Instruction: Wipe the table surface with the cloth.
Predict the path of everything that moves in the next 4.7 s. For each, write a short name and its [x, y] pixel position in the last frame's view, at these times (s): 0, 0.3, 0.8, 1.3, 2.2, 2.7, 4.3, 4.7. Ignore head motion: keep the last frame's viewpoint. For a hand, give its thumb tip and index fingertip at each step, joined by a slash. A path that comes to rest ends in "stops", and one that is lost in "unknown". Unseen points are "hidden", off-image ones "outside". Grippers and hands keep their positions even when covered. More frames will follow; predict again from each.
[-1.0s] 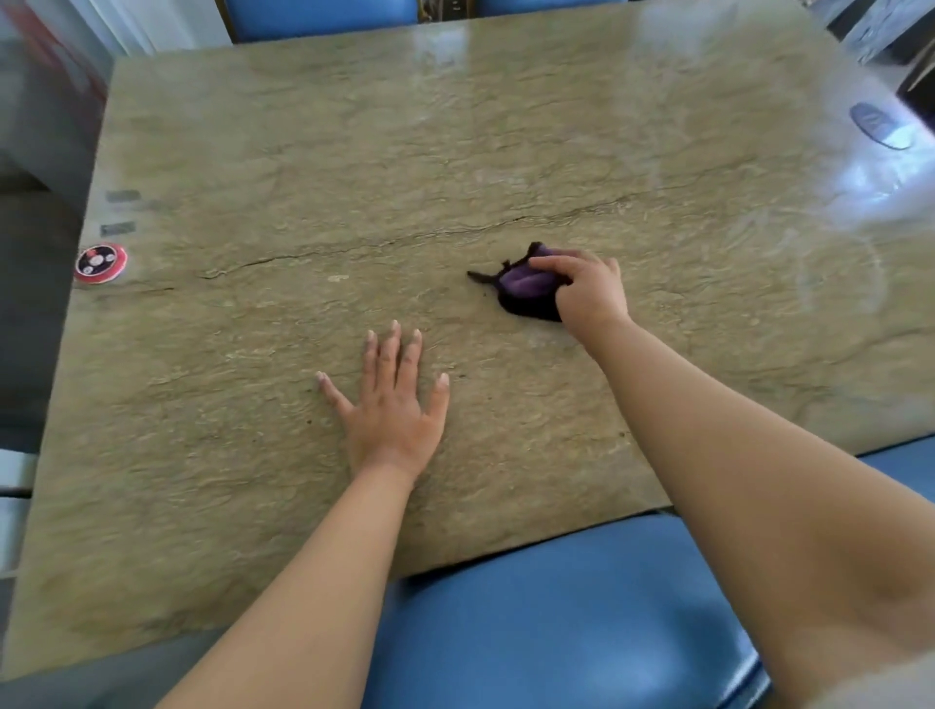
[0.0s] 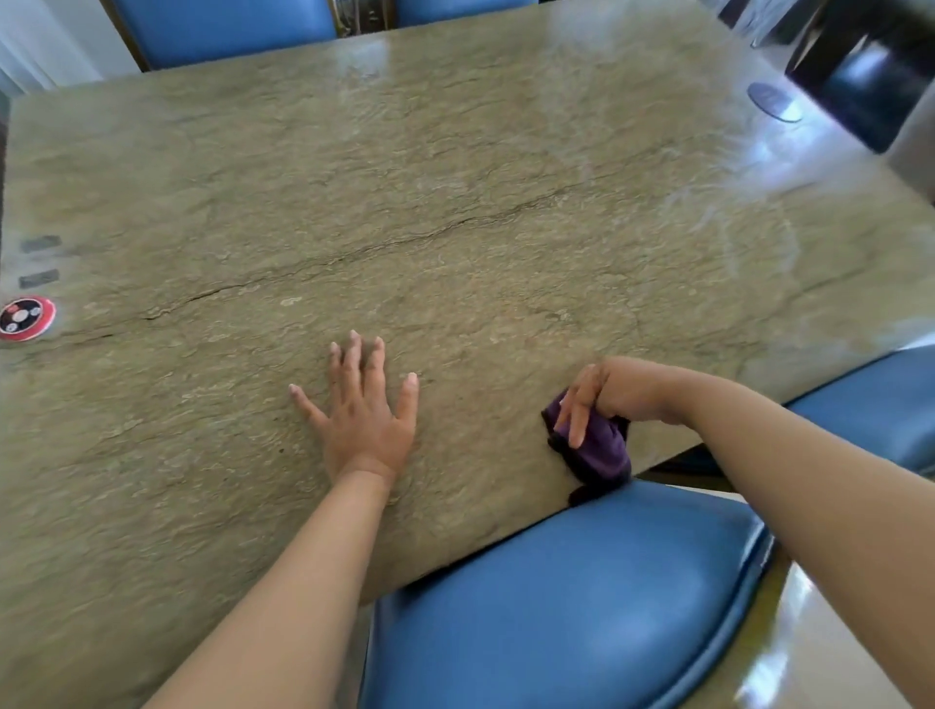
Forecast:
purple cloth with black trim: [592, 443] [532, 324] [575, 445] [617, 322] [685, 357] [692, 407] [401, 302] [353, 433]
left hand: [407, 377]/[373, 338] [460, 373]/[432, 345] [470, 364]/[458, 339] [556, 335]/[516, 324] [605, 381]/[542, 324] [604, 379]/[542, 326] [302, 442]/[257, 435] [282, 440]/[252, 433]
right hand: [608, 415]/[566, 438] [571, 335]/[525, 306] [594, 428]/[564, 452] [645, 322]/[602, 306] [722, 390]/[673, 349] [732, 401]/[694, 387] [410, 325]/[392, 283] [377, 441]/[323, 419]

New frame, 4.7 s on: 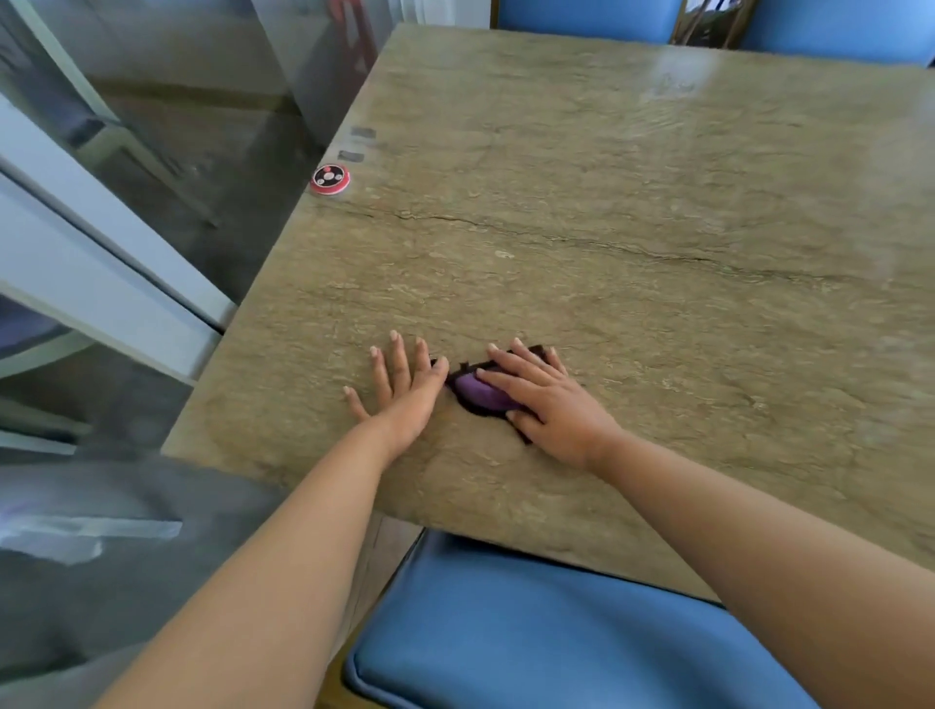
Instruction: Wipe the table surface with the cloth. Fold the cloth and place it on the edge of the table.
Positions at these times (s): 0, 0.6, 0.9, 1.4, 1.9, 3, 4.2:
purple cloth with black trim: [494, 387] [490, 385] [465, 360] [300, 489] [387, 530] outside outside
left hand: [441, 358]/[420, 340] [405, 365]/[409, 339] [304, 384]/[319, 351] [294, 359]/[313, 341] [339, 383]/[404, 436] outside outside
right hand: [509, 406]/[479, 361] [487, 407]/[491, 345] [430, 383]/[474, 332] [335, 507]/[278, 477] [383, 511]/[367, 476] outside outside

